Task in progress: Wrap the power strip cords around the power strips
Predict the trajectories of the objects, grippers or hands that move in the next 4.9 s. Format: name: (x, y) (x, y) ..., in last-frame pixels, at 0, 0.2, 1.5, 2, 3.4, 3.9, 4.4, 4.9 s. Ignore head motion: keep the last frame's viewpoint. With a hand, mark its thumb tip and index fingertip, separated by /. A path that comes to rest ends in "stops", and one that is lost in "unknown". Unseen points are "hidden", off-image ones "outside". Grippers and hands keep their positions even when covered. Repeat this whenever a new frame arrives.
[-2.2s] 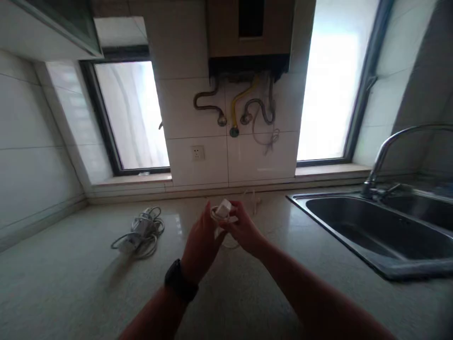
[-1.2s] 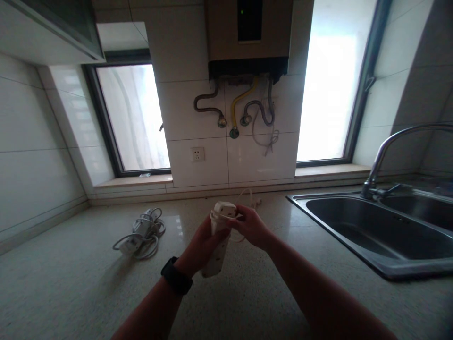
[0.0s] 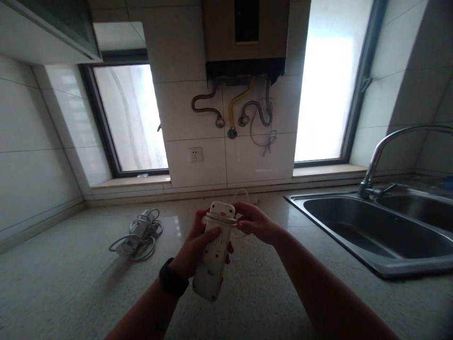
white power strip with cord: (214, 250) (216, 253) (220, 225) (218, 233) (208, 233) (216, 245) (216, 255) (217, 258)
left hand: (218, 229)/(213, 215) (219, 232)/(216, 218) (229, 235)/(210, 205) (228, 236)/(213, 209) (219, 228)/(208, 205) (223, 229)/(213, 208) unknown
right hand: (236, 226)/(228, 215) (238, 234)/(222, 216) (222, 222)/(218, 217) (225, 229)/(219, 218) (226, 217)/(235, 222) (224, 215)/(234, 218) (234, 233)/(221, 208) (231, 226)/(225, 217)

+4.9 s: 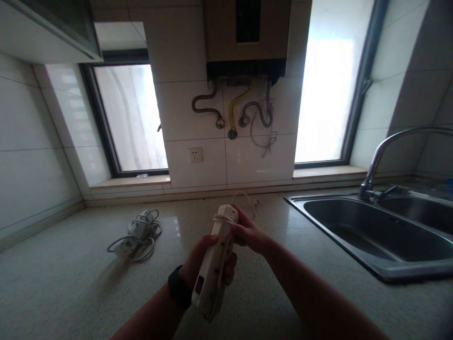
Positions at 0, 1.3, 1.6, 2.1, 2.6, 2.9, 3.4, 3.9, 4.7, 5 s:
white power strip with cord: (216, 260) (222, 223) (217, 232) (219, 248) (218, 250) (217, 253) (215, 255) (228, 222) (218, 224) (217, 231)
left hand: (216, 234)/(237, 247) (221, 244)/(216, 207) (221, 246)/(212, 206) (229, 251)/(223, 212) (228, 254)/(223, 212) (226, 256)/(215, 211) (220, 252)/(229, 218) (229, 245)/(213, 205) (222, 241)/(211, 204) (224, 244)/(214, 208)
right hand: (230, 228)/(224, 218) (220, 227)/(225, 213) (221, 230)/(223, 213) (222, 226)/(230, 217) (223, 228)/(231, 213) (232, 234)/(224, 207) (234, 231)/(224, 212) (228, 216)/(234, 204) (223, 233)/(221, 206) (224, 232)/(221, 207)

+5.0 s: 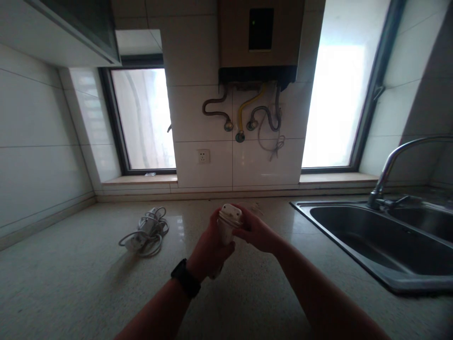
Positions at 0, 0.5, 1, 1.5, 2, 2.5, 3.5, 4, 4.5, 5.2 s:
white power strip with cord: (226, 231) (225, 237) (223, 251) (221, 253) (223, 255) (233, 223) (228, 234) (230, 236) (231, 247) (235, 232)
left hand: (232, 244)/(224, 209) (235, 246)/(225, 211) (226, 254)/(233, 223) (224, 250)/(235, 239) (222, 252)/(238, 242) (235, 234)/(226, 208) (237, 247)/(226, 207) (238, 248)/(226, 205) (236, 255)/(225, 211) (241, 241)/(237, 219)
right hand: (233, 233)/(230, 208) (232, 230)/(231, 209) (242, 236)/(232, 206) (234, 236)/(232, 208) (233, 229)/(233, 209) (235, 216)/(241, 202) (234, 224)/(235, 202) (236, 221)/(236, 201) (247, 229)/(237, 201) (235, 223)/(239, 204)

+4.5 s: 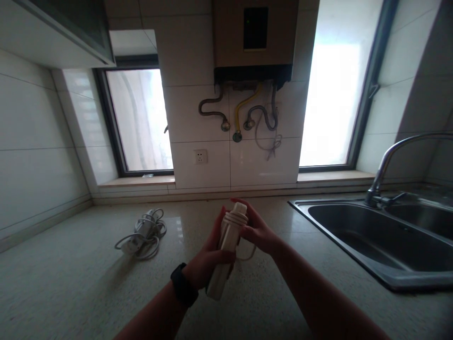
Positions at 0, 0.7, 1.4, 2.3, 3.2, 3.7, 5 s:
white power strip with cord: (226, 248) (231, 232) (226, 237) (230, 229) (225, 241) (226, 244) (227, 247)
left hand: (232, 257)/(221, 211) (237, 241)/(234, 219) (228, 230)/(231, 221) (227, 230)/(228, 216) (235, 237)/(226, 212) (233, 241)/(230, 218) (234, 252)/(225, 215)
right hand: (242, 230)/(233, 201) (231, 223)/(235, 204) (237, 222)/(234, 197) (233, 227)/(236, 198) (233, 225)/(230, 200) (230, 224)/(231, 203) unknown

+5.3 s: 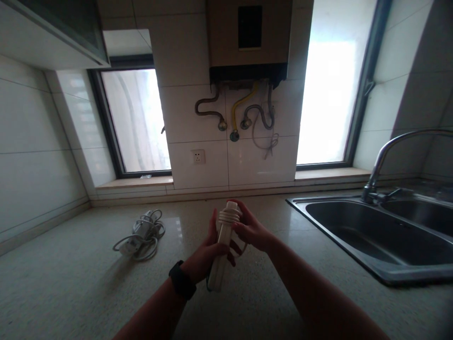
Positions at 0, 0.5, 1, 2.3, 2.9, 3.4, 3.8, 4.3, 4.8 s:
white power strip with cord: (224, 245) (228, 225) (217, 220) (229, 229) (221, 219) (218, 232) (217, 235) (216, 235) (203, 216)
left hand: (229, 248)/(216, 212) (233, 242)/(218, 207) (222, 239)/(205, 204) (238, 247)/(225, 208) (222, 241)/(208, 204) (226, 230)/(217, 214) (224, 229)/(223, 215) (216, 222)/(222, 219) (208, 213)/(198, 203)
right hand: (232, 224)/(228, 205) (227, 222)/(231, 200) (222, 221)/(225, 199) (224, 224)/(230, 209) (221, 225)/(226, 211) (223, 230)/(223, 212) (227, 226)/(223, 208) (227, 221)/(226, 203) (228, 219)/(236, 225)

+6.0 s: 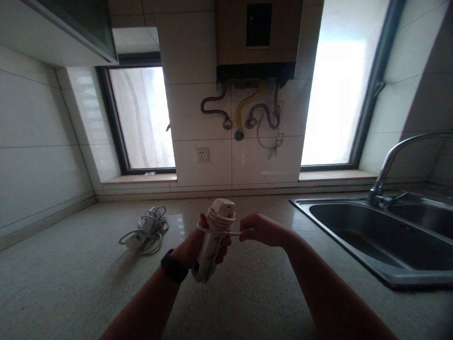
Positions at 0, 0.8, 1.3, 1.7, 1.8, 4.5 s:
white power strip with cord: (214, 239) (240, 249) (222, 227) (225, 234) (234, 238) (205, 232)
right hand: (238, 239)/(245, 240) (239, 227)/(241, 224) (229, 225)/(225, 220) (233, 218)/(227, 215) (241, 210)/(236, 208) (223, 236)/(239, 240)

